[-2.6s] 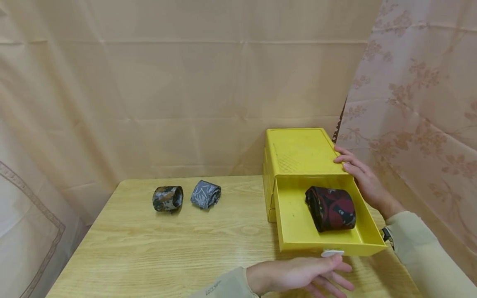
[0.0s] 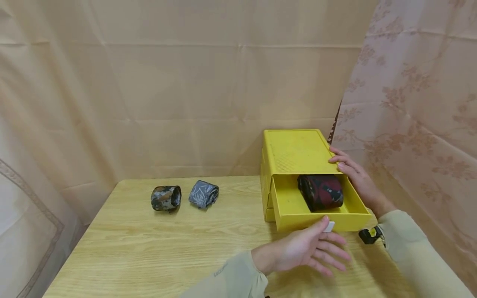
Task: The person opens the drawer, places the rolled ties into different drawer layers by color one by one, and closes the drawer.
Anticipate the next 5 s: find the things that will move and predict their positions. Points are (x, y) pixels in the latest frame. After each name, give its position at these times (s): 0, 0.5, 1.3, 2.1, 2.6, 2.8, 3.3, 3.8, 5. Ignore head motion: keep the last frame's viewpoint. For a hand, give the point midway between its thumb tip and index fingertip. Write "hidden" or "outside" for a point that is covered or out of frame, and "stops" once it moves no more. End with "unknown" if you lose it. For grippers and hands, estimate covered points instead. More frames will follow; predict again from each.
yellow plastic drawer with white handle: (319, 206) (317, 204) (314, 198) (309, 192) (308, 190) (307, 188) stops
left hand: (339, 232) (337, 225) (331, 213) (324, 198) (321, 193) (320, 190) (319, 189) (318, 188) (311, 191)

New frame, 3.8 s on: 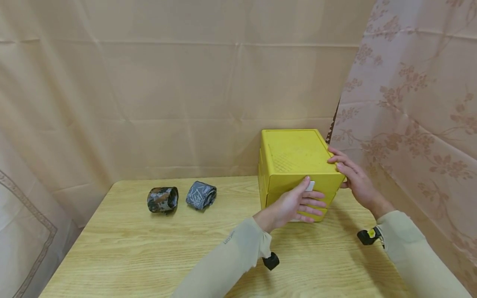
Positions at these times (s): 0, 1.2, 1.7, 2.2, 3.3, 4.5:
left hand: (317, 189) (310, 192) (306, 198) (305, 206) stops

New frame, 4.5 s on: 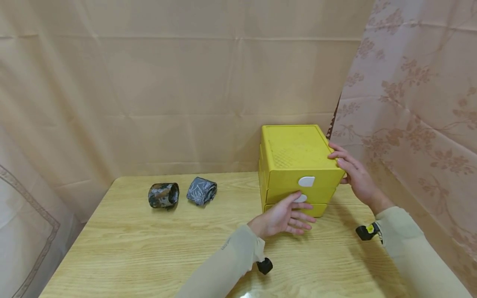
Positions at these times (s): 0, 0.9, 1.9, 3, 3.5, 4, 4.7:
yellow plastic drawer with white handle: (301, 197) (301, 202) (305, 209) (310, 222) (312, 226) stops
left hand: (308, 201) (311, 212) (315, 229) (324, 258) (325, 269) (324, 270) (323, 286)

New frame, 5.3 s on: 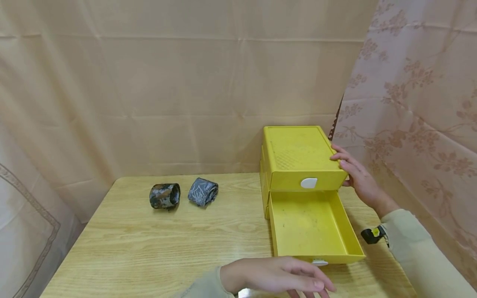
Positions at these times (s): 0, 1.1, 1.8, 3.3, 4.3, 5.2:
left hand: (325, 285) (265, 200) (228, 161) (206, 173) (206, 183) (207, 184)

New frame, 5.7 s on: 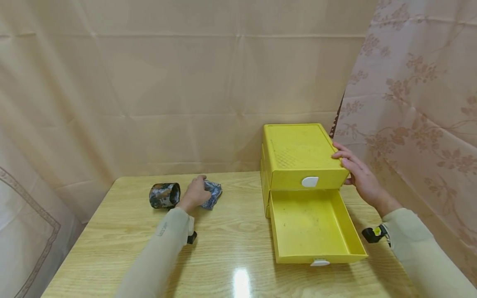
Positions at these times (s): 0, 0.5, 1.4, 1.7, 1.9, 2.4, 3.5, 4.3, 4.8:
left hand: (207, 185) (210, 186) (210, 187) (210, 186) (210, 186) (211, 184) (216, 180) (217, 180) (220, 179)

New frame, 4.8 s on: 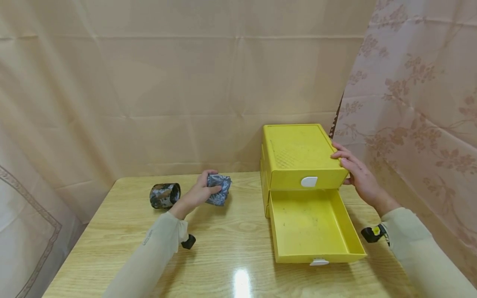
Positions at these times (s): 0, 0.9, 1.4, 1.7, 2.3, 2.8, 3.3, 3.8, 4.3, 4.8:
rolled gray patterned tie: (217, 190) (219, 188) (223, 189) (229, 193) (243, 200) (259, 207) (270, 209) (280, 212) (292, 216) (299, 220)
left hand: (220, 179) (222, 176) (226, 177) (232, 180) (248, 188) (263, 193) (274, 196) (283, 198) (297, 205) (304, 212)

